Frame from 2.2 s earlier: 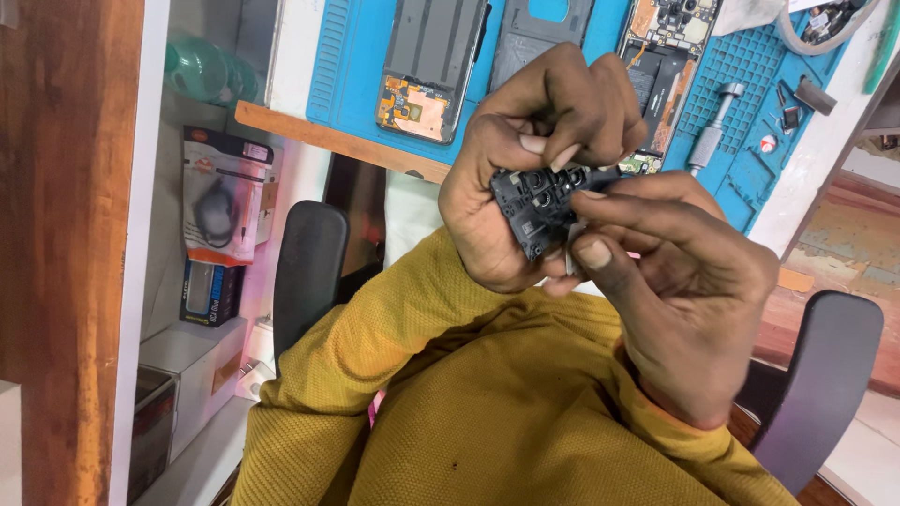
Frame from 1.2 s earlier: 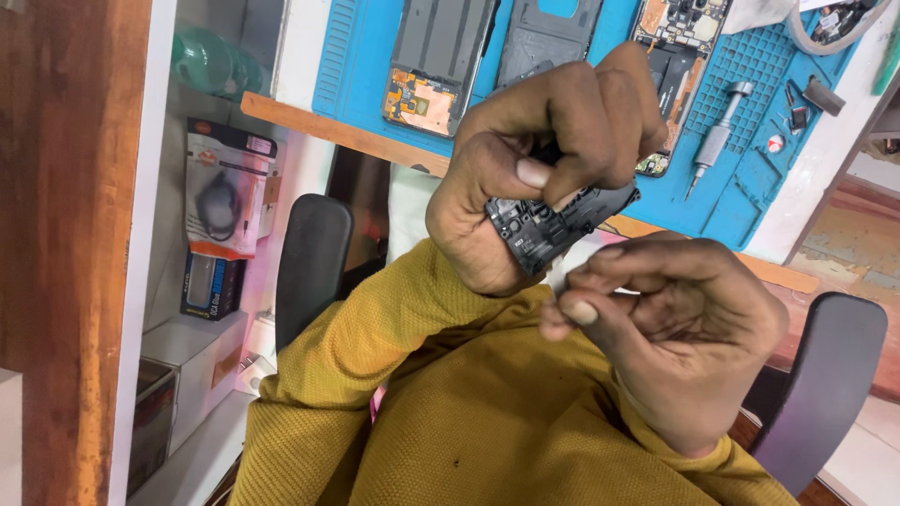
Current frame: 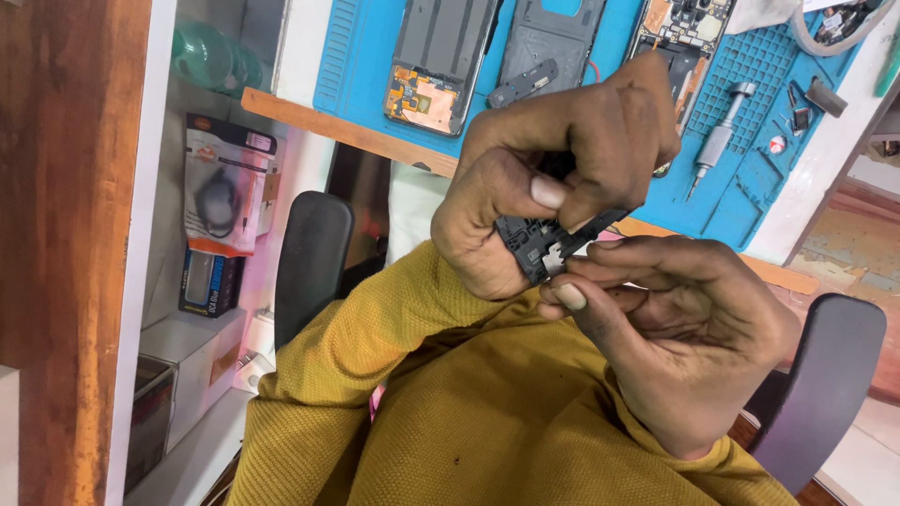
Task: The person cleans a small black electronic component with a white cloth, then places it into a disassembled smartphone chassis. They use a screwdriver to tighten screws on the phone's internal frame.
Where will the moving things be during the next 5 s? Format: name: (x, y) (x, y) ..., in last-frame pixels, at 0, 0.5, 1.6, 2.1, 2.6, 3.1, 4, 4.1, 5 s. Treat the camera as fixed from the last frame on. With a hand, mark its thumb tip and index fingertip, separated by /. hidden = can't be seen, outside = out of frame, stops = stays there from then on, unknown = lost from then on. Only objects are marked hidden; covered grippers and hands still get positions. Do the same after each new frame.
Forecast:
black plastic phone camera cover: (553, 236) (543, 257) (565, 263) (549, 276) (553, 269) (556, 262) (541, 260) (542, 262) (553, 265)
left hand: (545, 198)/(562, 204) (564, 222)/(585, 221) (587, 216)/(628, 224) (588, 229)/(631, 227) (584, 227)/(615, 223) (578, 214)/(607, 211) (548, 205)/(574, 207) (551, 205)/(577, 208) (560, 223)/(597, 221)
right hand: (583, 280)/(618, 247) (586, 271)/(623, 253) (597, 273)/(630, 240) (591, 276)/(609, 236) (582, 280)/(600, 258) (580, 270)/(600, 249) (568, 284)/(576, 267) (573, 275)/(578, 264) (595, 271)/(610, 251)

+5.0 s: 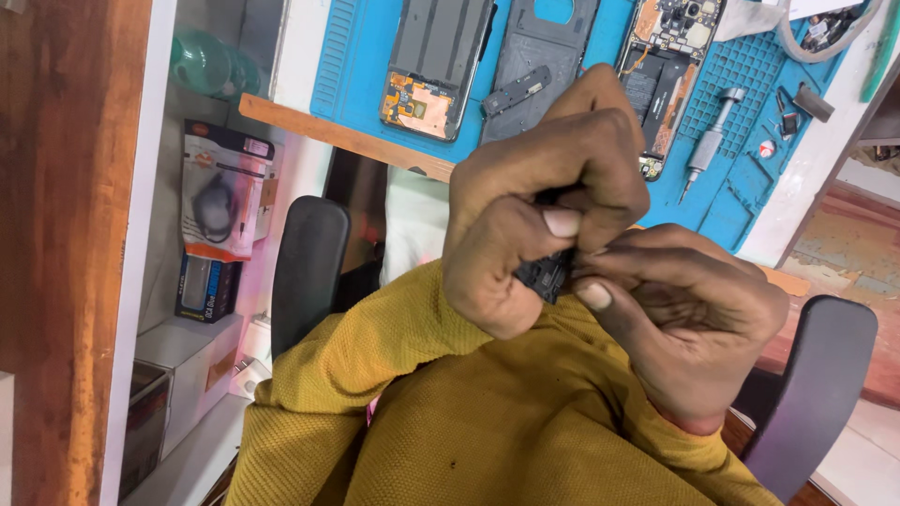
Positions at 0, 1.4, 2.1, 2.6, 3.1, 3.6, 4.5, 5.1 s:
black plastic phone camera cover: (547, 270) (538, 216) (544, 243) (537, 252) (535, 261) (537, 262) (545, 274) hidden
left hand: (553, 229)/(589, 227) (512, 159)/(525, 172) (549, 193)/(568, 205) (557, 214)/(582, 224) (563, 219)/(587, 229) (560, 225)/(584, 230) (569, 224)/(603, 242) (596, 238)/(621, 240)
right hand: (590, 275)/(604, 256) (613, 305)/(602, 267) (587, 288)/(585, 241) (584, 288)/(585, 246) (580, 285)/(580, 254) (578, 280)/(590, 259) (573, 265)/(576, 284) (582, 270)/(584, 299)

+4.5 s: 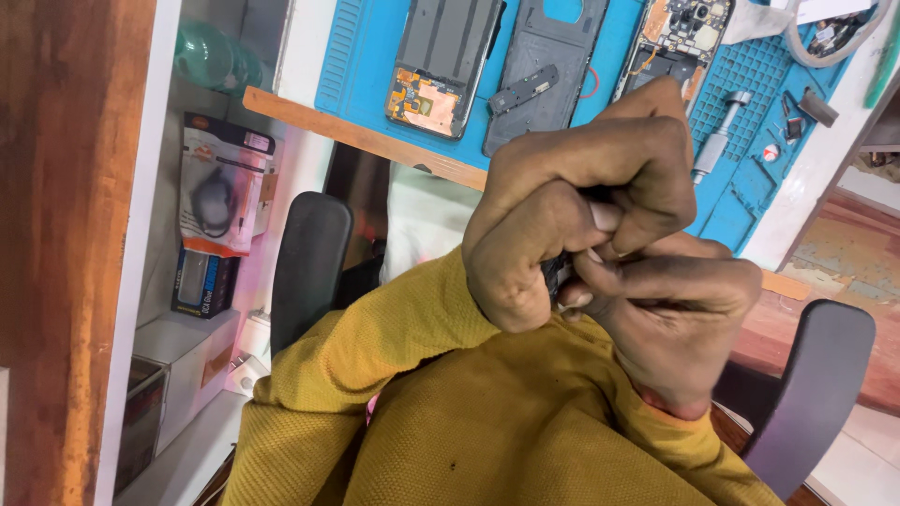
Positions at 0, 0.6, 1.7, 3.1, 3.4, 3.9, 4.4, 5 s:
black plastic phone camera cover: (557, 271) hidden (563, 262) (564, 233) (562, 235) (547, 251) (568, 205) (611, 206)
thin silver razor blade: hidden hidden hidden (568, 261) (565, 265) (557, 267) (589, 252) (619, 226)
left hand: (582, 221)/(616, 241) (611, 236)/(636, 238) (586, 207)/(613, 220) (545, 186)/(560, 193) (545, 189)/(564, 196) (561, 211)/(580, 217) (552, 139)/(551, 163) (594, 159)/(601, 173)
right hand: (581, 264)/(582, 283) (589, 269)/(591, 298) (589, 257)/(584, 281) (583, 276)/(600, 248) (585, 279)/(597, 247) (575, 284)/(582, 254) (606, 268)/(613, 243) (637, 249)/(651, 219)

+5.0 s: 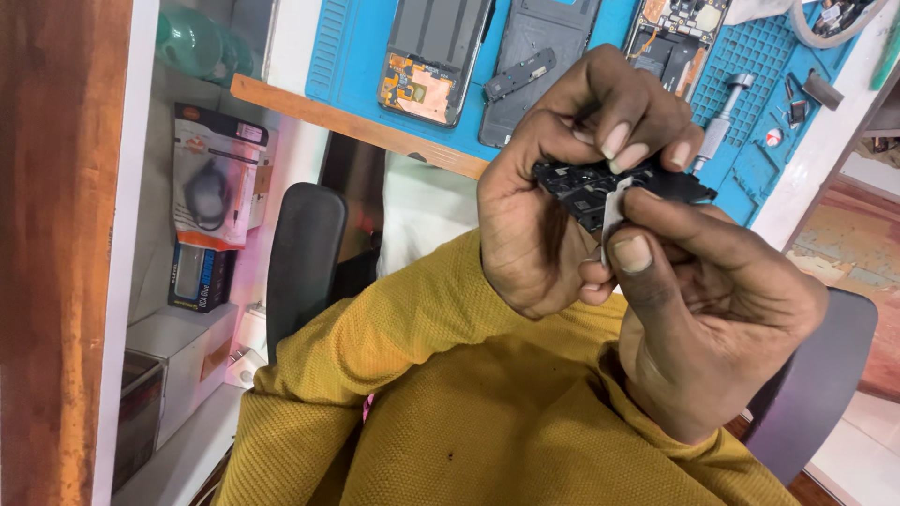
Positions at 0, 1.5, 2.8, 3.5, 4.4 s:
black plastic phone camera cover: (605, 191) (565, 190) (546, 180) (548, 188) (555, 179)
thin silver razor blade: (613, 212) (585, 215) (556, 209) (562, 230) (578, 218)
left hand: (587, 141)/(594, 156) (534, 145)/(547, 156) (518, 135)/(527, 154) (519, 151)/(532, 162) (524, 125)/(525, 153)
right hand: (633, 236)/(647, 205) (597, 240)/(602, 218) (572, 231)/(577, 199) (585, 244)/(580, 228) (598, 229)/(602, 214)

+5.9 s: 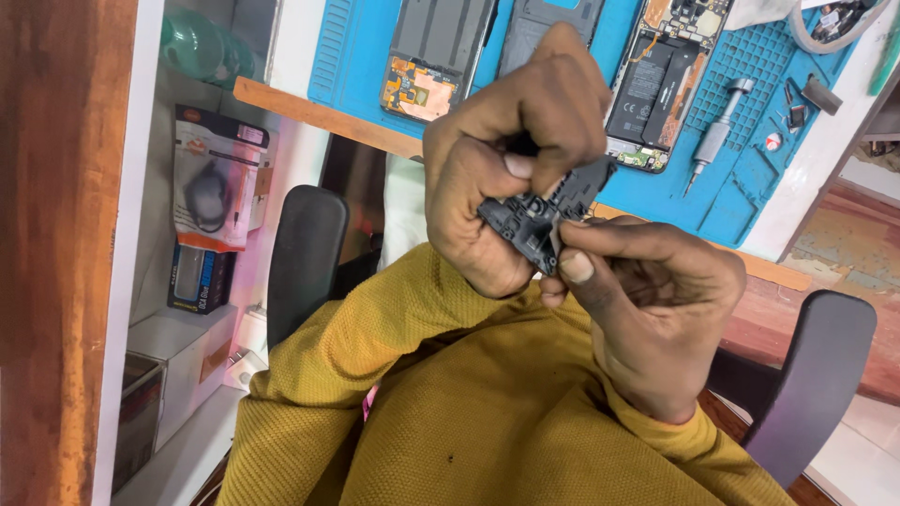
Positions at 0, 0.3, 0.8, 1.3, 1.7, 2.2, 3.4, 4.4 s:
black plastic phone camera cover: (543, 214) (559, 207) (521, 189) (539, 181) (537, 186) (530, 219) (543, 182) (519, 263)
thin silver razor blade: (555, 240) (576, 241) (567, 230) (557, 219) (551, 220) (557, 237) (554, 219) hidden
left hand: (513, 163)/(532, 175) (534, 158)/(548, 166) (504, 153)/(532, 143) (505, 134)/(517, 141) (503, 138)/(527, 153) (508, 172)/(528, 180) (514, 134)/(530, 157) (515, 227)/(547, 229)
right hand: (572, 253)/(574, 239) (585, 250)/(590, 239) (607, 263)/(603, 279) (575, 228)/(580, 221) (566, 231)/(572, 220) (573, 251)/(578, 234) (575, 239)/(575, 210) (563, 271)/(554, 235)

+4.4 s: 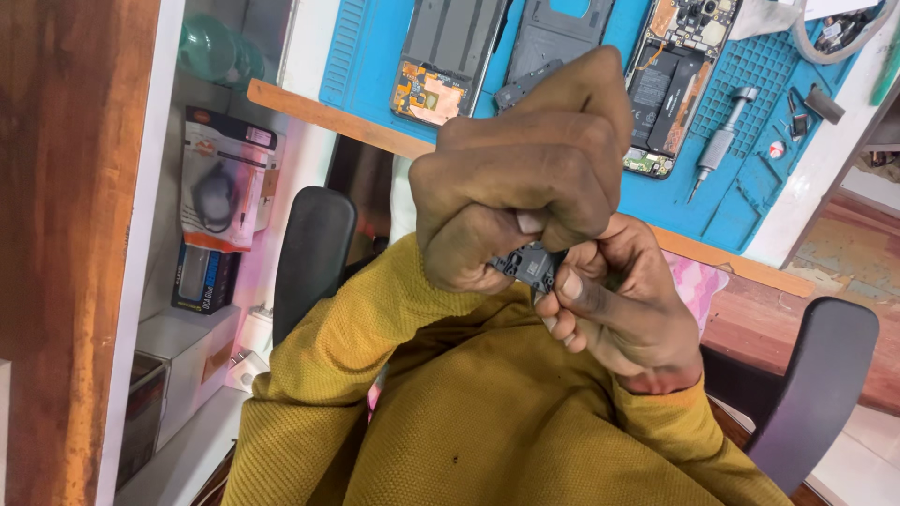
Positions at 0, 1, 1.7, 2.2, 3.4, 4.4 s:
black plastic phone camera cover: (532, 263) (536, 182) (534, 198) (535, 199) (522, 173) (536, 201)
left hand: (528, 227)/(560, 231) (485, 147)/(520, 144) (500, 176)/(522, 179) (525, 184)/(527, 189) (474, 147)/(501, 152) (496, 170)/(519, 179)
right hand: (570, 274)/(560, 238) (590, 237)/(606, 220) (587, 238)/(604, 222) (592, 239)/(604, 223) (579, 240)/(599, 226) (578, 252)/(574, 253)

